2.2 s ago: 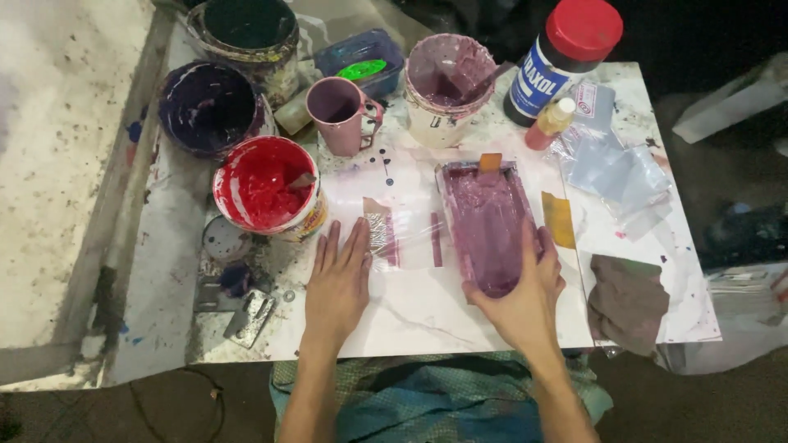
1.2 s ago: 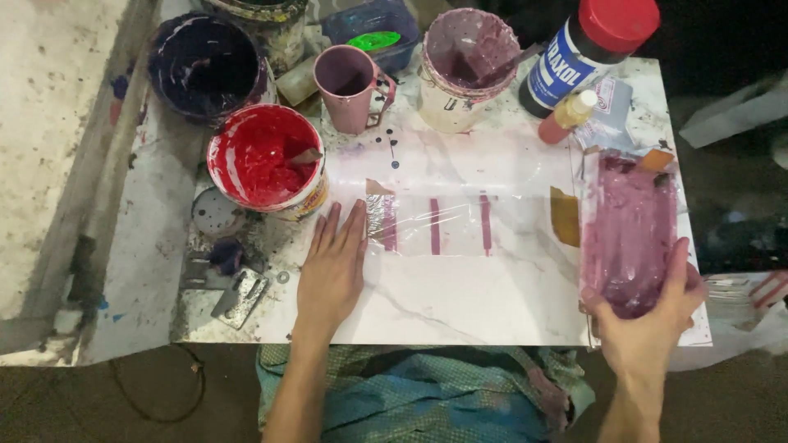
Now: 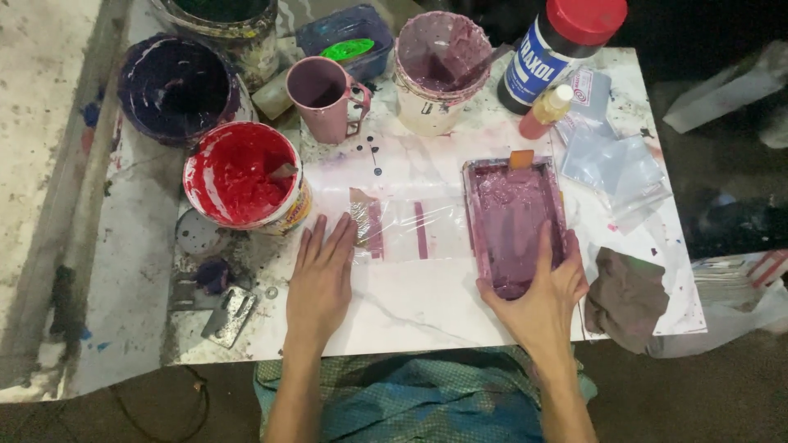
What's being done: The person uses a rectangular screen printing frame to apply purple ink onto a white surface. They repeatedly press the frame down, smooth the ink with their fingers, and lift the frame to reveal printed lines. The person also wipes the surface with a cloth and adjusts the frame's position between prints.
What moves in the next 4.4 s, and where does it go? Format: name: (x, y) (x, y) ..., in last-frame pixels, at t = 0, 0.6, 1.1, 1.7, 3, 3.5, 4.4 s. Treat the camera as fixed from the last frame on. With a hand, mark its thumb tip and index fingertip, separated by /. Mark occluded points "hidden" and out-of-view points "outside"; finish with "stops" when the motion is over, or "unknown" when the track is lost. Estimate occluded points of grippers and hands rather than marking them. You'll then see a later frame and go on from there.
small orange squeegee: (521, 161) (520, 160) (508, 189) (515, 187) (522, 214) (518, 193) (537, 188)
left hand: (349, 257)/(358, 226) (532, 298)/(501, 242) stops
right hand: (479, 287)/(548, 223) (525, 171)/(521, 144) (533, 212)/(506, 189) (527, 204)/(517, 190) (527, 217)/(512, 211) (526, 198)/(515, 190) (546, 192)/(545, 182)

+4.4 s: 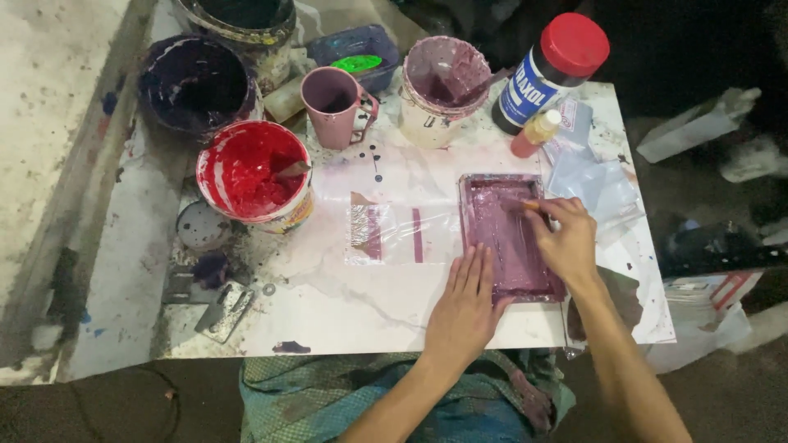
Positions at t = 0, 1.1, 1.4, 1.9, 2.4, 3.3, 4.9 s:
purple-inked screen printing frame: (508, 239) (502, 238) (504, 239) (506, 239) (584, 221) (442, 94) (442, 94)
small orange squeegee: (524, 206) (511, 182) (511, 182) (514, 185) (590, 151) (435, 27) (435, 27)
left hand: (516, 303)/(489, 253) (508, 299)/(485, 251) (380, 262)/(375, 234) (343, 256)/(347, 230) (333, 269)/(346, 227) (337, 265)/(342, 226) unknown
right hand: (533, 210)/(531, 201) (524, 220)/(560, 178) (464, 299)/(547, 241) (470, 274)/(552, 235) (547, 268)/(649, 214) (443, 135)/(525, 85) (530, 224)/(526, 218)

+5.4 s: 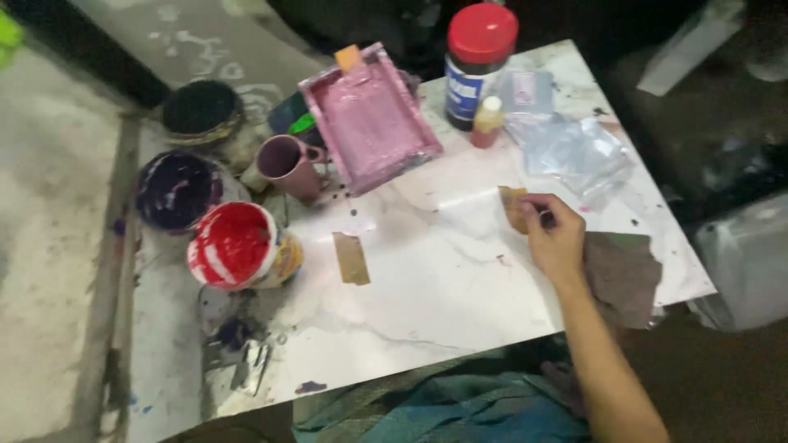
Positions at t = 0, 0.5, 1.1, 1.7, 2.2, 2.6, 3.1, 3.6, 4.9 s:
blank clear plastic sheet: hidden (563, 171) (475, 277) (604, 283) (574, 321) (486, 399) (413, 371) (297, 320) (284, 318)
crinkled clear plastic sheet: hidden (563, 158) (470, 266) (467, 233) (556, 141) (546, 187) stops
dark brown wiping cloth: (619, 277) (619, 277) (619, 277) (619, 277) (619, 277) (619, 277) (614, 278) (476, 275) (359, 240)
right hand: (528, 203)/(525, 198) (567, 199)/(569, 189) (504, 301)/(471, 297) (662, 288)/(665, 320) (539, 360)/(562, 361) (522, 392)/(512, 402) (572, 304)/(604, 267) (433, 294)/(454, 249) (342, 266)/(336, 228)

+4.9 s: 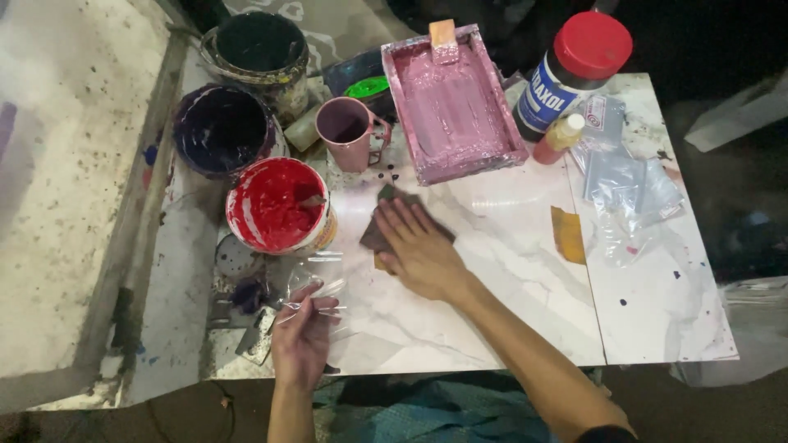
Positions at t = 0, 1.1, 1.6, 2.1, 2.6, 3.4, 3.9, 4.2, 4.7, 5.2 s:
purple-inked screen printing frame: (452, 105) (452, 105) (452, 105) (452, 105) (452, 105) (452, 105) (452, 105) (452, 105) (452, 105) (457, 147)
small orange squeegee: (443, 38) (443, 38) (443, 38) (443, 38) (443, 38) (443, 38) (443, 38) (443, 38) (443, 36) (453, 59)
blank clear plastic sheet: (313, 289) (321, 288) (455, 414) (482, 331) (492, 279) (479, 264) (471, 264) (473, 266) (458, 267) (458, 267)
dark brown wiping cloth: (404, 226) (728, 312) (663, 305) stops
left hand: (309, 302)/(316, 285) (313, 301)/(320, 284) (436, 358)/(455, 348) (409, 308)/(418, 293) (396, 283)/(408, 267) (402, 267)/(399, 240) (398, 267)/(397, 241) (395, 265)/(396, 240) (393, 261)/(394, 235) (377, 260)/(381, 238)
right hand: (384, 249)/(383, 209) (699, 314)/(718, 296) (531, 332)/(516, 271) (567, 259)/(560, 260) (567, 282)/(553, 274) (539, 260)/(543, 230) (537, 261)/(541, 234) (542, 256)/(547, 230) (530, 128)/(511, 162) (537, 192)/(526, 226)

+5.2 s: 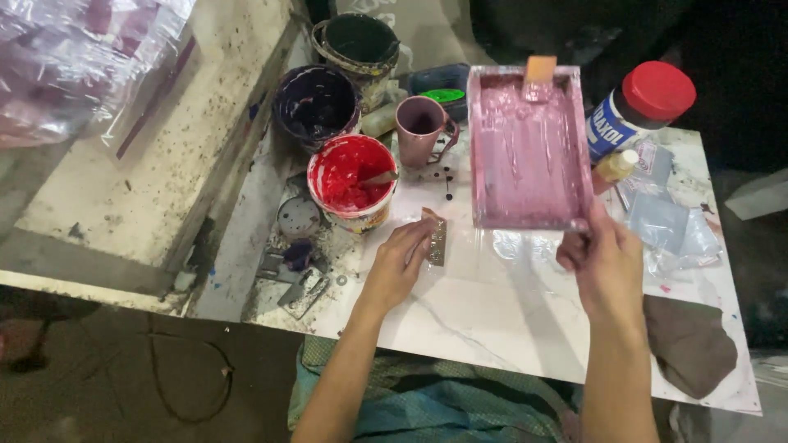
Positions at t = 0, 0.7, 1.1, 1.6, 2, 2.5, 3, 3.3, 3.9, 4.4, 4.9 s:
purple-inked screen printing frame: (529, 149) (452, 243) stops
small orange squeegee: (539, 74) (463, 189) (463, 189) (463, 189) (466, 191) (451, 210) (458, 208) (456, 271) (467, 250) (465, 266) (450, 266)
left hand: (429, 242)/(434, 223) (433, 305)/(412, 251) (431, 303)/(411, 254) (451, 299)/(400, 242) (470, 310)/(418, 243) stops
right hand: (594, 203)/(577, 233) (497, 294)/(493, 284) (488, 298)/(496, 283) (490, 282)/(509, 260) (469, 203)/(472, 185) (463, 221)/(454, 217) (472, 218)/(462, 209) (471, 278)/(455, 268) (477, 254)/(466, 247) (472, 267)/(464, 262) (458, 269)/(448, 263)

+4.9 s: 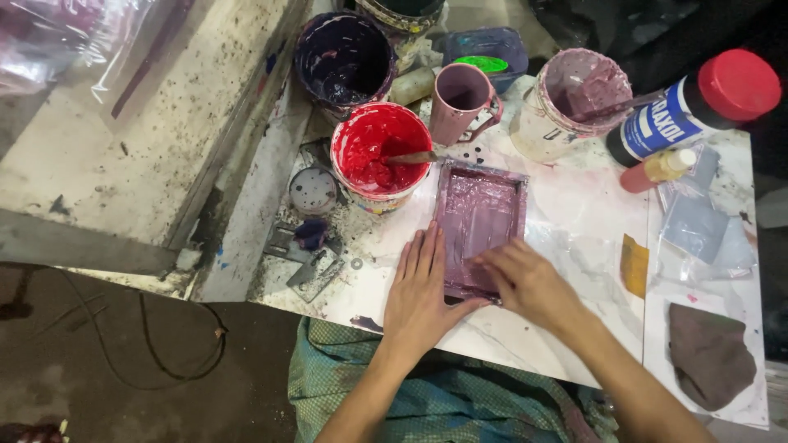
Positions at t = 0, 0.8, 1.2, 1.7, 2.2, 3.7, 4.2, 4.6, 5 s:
purple-inked screen printing frame: (480, 231) (481, 235) (480, 234) (484, 234) (484, 235) (482, 234) (467, 213) (517, 249) (545, 260)
small orange squeegee: (478, 261) (490, 212) (510, 202) (500, 198) (510, 201) (508, 176) (487, 145) (539, 180) (568, 198)
left hand: (490, 309)/(442, 233) (490, 310)/(443, 233) (491, 309)/(443, 233) (492, 307)/(444, 231) (494, 310)/(445, 232) (445, 250)/(434, 233) (429, 233)/(424, 227) (470, 266)/(464, 259) (503, 276)/(495, 248)
right hand: (484, 264)/(474, 256) (492, 222)/(484, 216) (504, 214)/(504, 203) (501, 203)/(506, 195) (510, 210)/(514, 200) (589, 208)/(579, 169) (628, 219)/(604, 172) (607, 295)/(595, 265) (593, 309)/(607, 279)

